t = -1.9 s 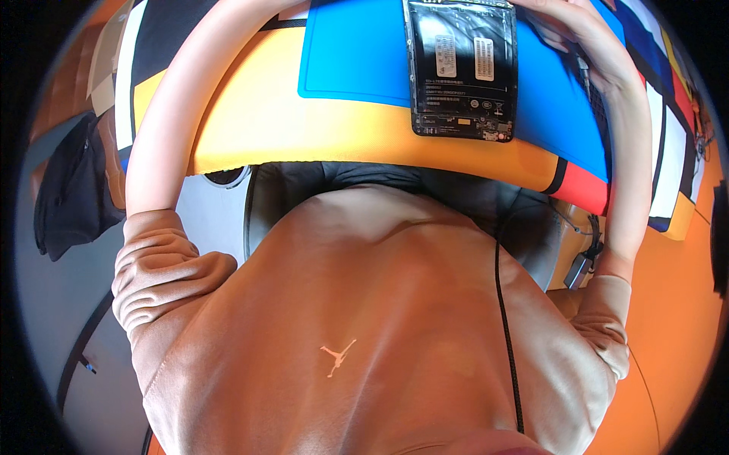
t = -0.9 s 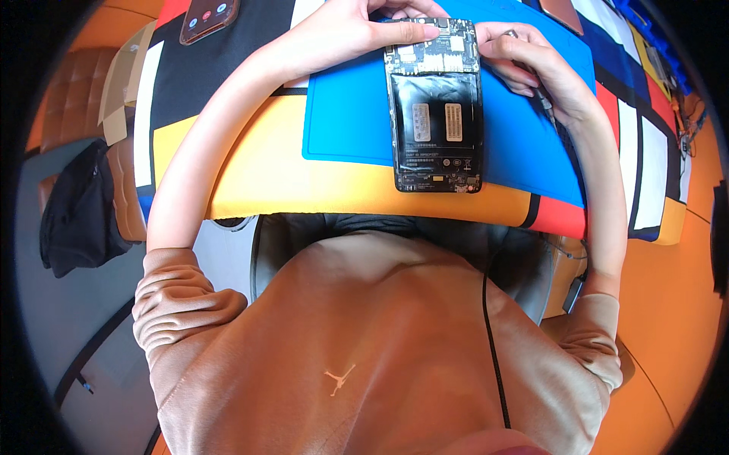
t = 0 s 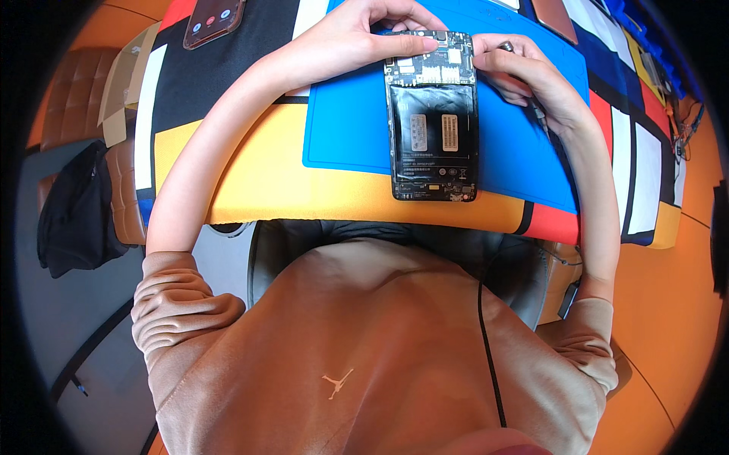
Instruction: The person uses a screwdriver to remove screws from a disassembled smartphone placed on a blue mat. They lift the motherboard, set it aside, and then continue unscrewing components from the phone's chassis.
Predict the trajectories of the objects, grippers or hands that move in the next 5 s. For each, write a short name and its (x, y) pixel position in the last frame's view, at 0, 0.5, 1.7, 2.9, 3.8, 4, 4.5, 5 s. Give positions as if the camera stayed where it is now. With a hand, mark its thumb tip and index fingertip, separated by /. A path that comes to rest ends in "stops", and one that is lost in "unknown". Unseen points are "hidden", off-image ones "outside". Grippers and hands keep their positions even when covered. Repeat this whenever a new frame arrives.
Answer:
opened phone with black battery: (432, 116) (431, 118) outside outside stops
phone chassis with orange ribbon cable: hidden hidden hidden hidden (574, 11) (591, 11) (466, 26) (467, 45)
pink phone back cover with battery: (552, 16) (552, 16) (552, 16) (543, 13) (580, 23) (570, 23) (529, 28) (453, 49)
gray precision screwdriver: (534, 105) (535, 105) hidden hidden hidden hidden (527, 84) (507, 69)
left hand: (431, 50)/(430, 37) (430, 52)/(430, 38) outside (410, 4)/(422, 21) (411, 12)/(424, 24) (412, 15)/(424, 26) (433, 20)/(441, 12) (453, 51)/(454, 22)
right hand: (476, 55)/(469, 70) (471, 57)/(470, 75) outside outside/(541, 0) outside/(570, 8) (589, 3)/(586, 12) (474, 17)/(462, 30) (457, 69)/(453, 46)

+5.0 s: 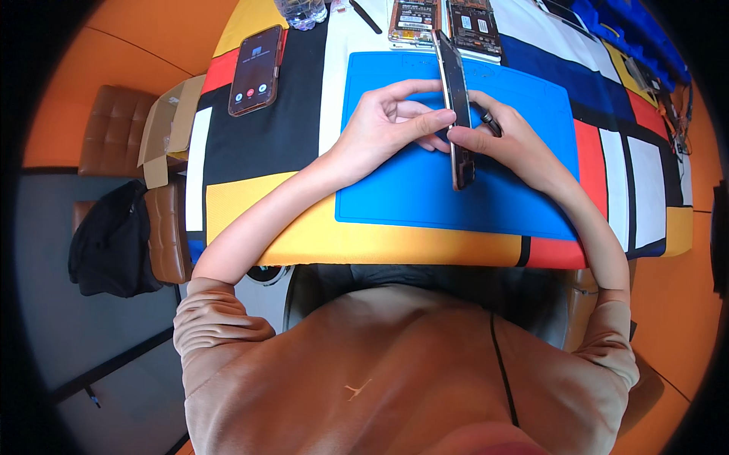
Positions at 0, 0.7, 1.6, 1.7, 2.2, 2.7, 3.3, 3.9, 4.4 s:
phone chassis with orange ribbon cable: (457, 108) (497, 109) (496, 97) (497, 97) (494, 100) (475, 138) (473, 163) (473, 163) (464, 146)
pink phone back cover with battery: (449, 111) (431, 122) (411, 93) (413, 96) (419, 104) (393, 96) (419, 93) (525, 29) (520, 32)
gray precision screwdriver: (492, 123) hidden hidden hidden hidden hidden (504, 122) (576, 105) (542, 75)
left hand: (444, 117)/(446, 87) (421, 122)/(436, 109) (429, 111)/(432, 84) (429, 112)/(434, 84) (430, 101)/(432, 82) (400, 68)/(407, 72) (426, 90)/(428, 76) (393, 67)/(420, 80) (440, 139)/(419, 87)
right hand: (448, 133)/(450, 108) (502, 98)/(485, 104) (520, 96)/(483, 86) (518, 96)/(484, 89) (502, 95)/(477, 90) (460, 128)/(471, 138) (452, 126)/(462, 142) (547, 42)/(539, 55) (555, 41)/(546, 33)

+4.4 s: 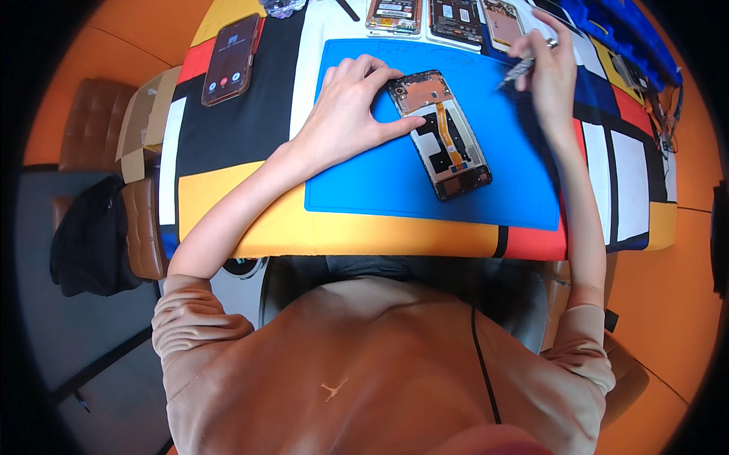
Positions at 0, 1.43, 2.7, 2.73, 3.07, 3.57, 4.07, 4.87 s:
phone chassis with orange ribbon cable: (440, 134) (419, 178) stops
gray precision screwdriver: (524, 66) (483, 88) (483, 93) (484, 93) (481, 91) (479, 85) stops
left hand: (416, 128)/(396, 74) (411, 147)/(426, 111) (409, 151)/(422, 110) (408, 152)/(421, 110) (409, 151)/(421, 110) (408, 151)/(419, 109) (414, 148)/(424, 109) unknown
right hand: (540, 32)/(531, 25) (486, 66)/(484, 59) (482, 77)/(477, 68) (485, 76)/(479, 66) (481, 75)/(474, 63) (461, 80)/(480, 72) (473, 85)/(488, 77) (476, 83)/(493, 76)

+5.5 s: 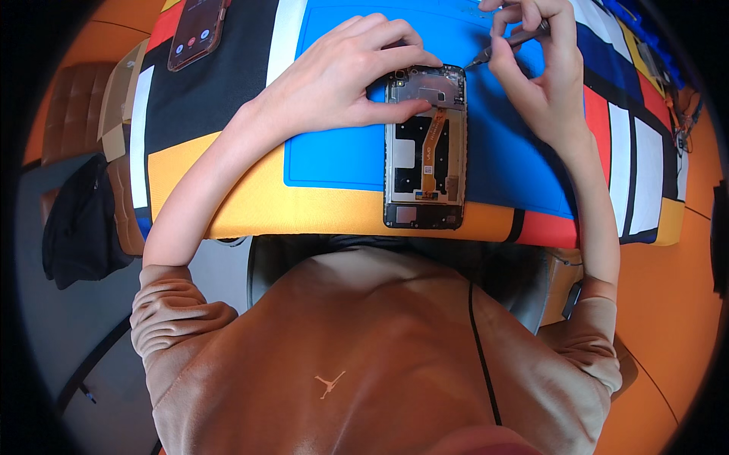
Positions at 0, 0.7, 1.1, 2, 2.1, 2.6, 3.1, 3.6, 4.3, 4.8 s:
gray precision screwdriver: (509, 43) (511, 43) (519, 43) (492, 69) (489, 70) (490, 66) (482, 68) (481, 71) stops
left hand: (408, 104)/(430, 67) (424, 108)/(434, 67) (421, 102)/(430, 62) (413, 82)/(413, 69) (410, 80)/(412, 66) (420, 74)/(420, 60) (411, 81)/(414, 67) (412, 81)/(412, 68) (411, 82)/(413, 69) (410, 77)/(414, 63)
right hand: (493, 40)/(517, 27) (508, 51)/(526, 33) (514, 39)/(550, 27) (432, 80)/(439, 60) (426, 82)/(438, 65) (433, 66)/(437, 55) (427, 69)/(437, 60) (433, 73)/(425, 59) (434, 74)/(426, 58) (434, 69)/(425, 52)

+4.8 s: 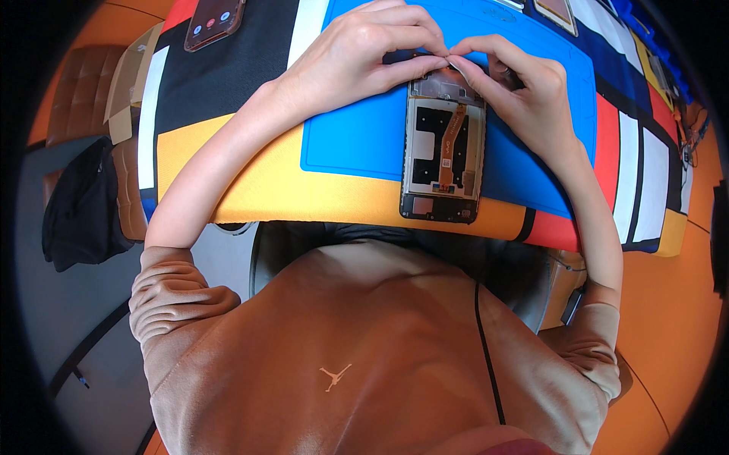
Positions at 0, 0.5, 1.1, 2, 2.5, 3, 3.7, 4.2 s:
gray precision screwdriver: (506, 74) (507, 76) (496, 86) (562, 35) (556, 40) (540, 57) (527, 55) (530, 52)
left hand: (430, 72)/(435, 58) (432, 72)/(433, 58) (432, 82)/(437, 63) (433, 62)/(430, 51) (432, 93)/(444, 53) (428, 99)/(444, 60) stops
right hand: (454, 66)/(448, 48) (456, 68)/(446, 51) (455, 81)/(448, 70) (547, 35)/(548, 31) (585, 17)/outside (559, 39)/(537, 15) (508, 55)/(540, 56) (508, 46)/(540, 44)

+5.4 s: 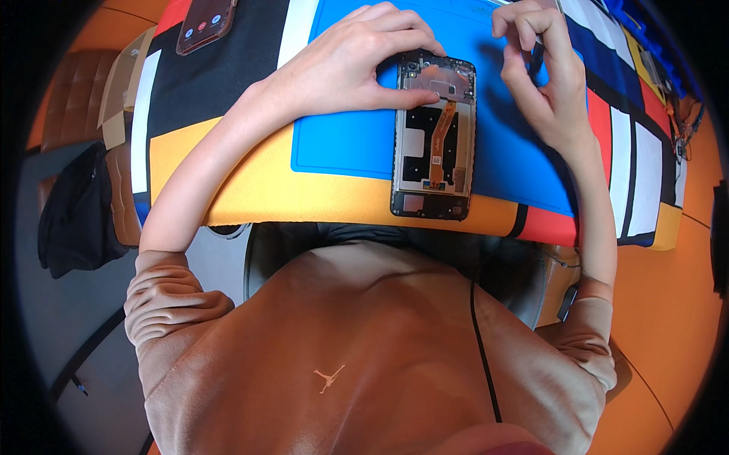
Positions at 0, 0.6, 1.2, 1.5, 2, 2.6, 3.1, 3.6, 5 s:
gray precision screwdriver: (534, 57) (524, 51) (520, 54) (517, 54) (517, 55) (517, 54) (517, 53) (519, 51) (515, 39)
left hand: (424, 104)/(433, 53) (422, 103)/(433, 54) (422, 103)/(429, 53) (419, 103)/(428, 54) (422, 103)/(433, 53) (423, 101)/(434, 51) (423, 101)/(434, 53) (425, 101)/(435, 53) (424, 89)/(432, 53)
right hand: (511, 54)/(525, 50) (529, 32)/(546, 38) (522, 35)/(540, 40) (520, 37)/(538, 41) (510, 36)/(534, 42) (505, 44)/(536, 44) (513, 55)/(536, 45) (510, 56)/(540, 44) (519, 34)/(542, 26)

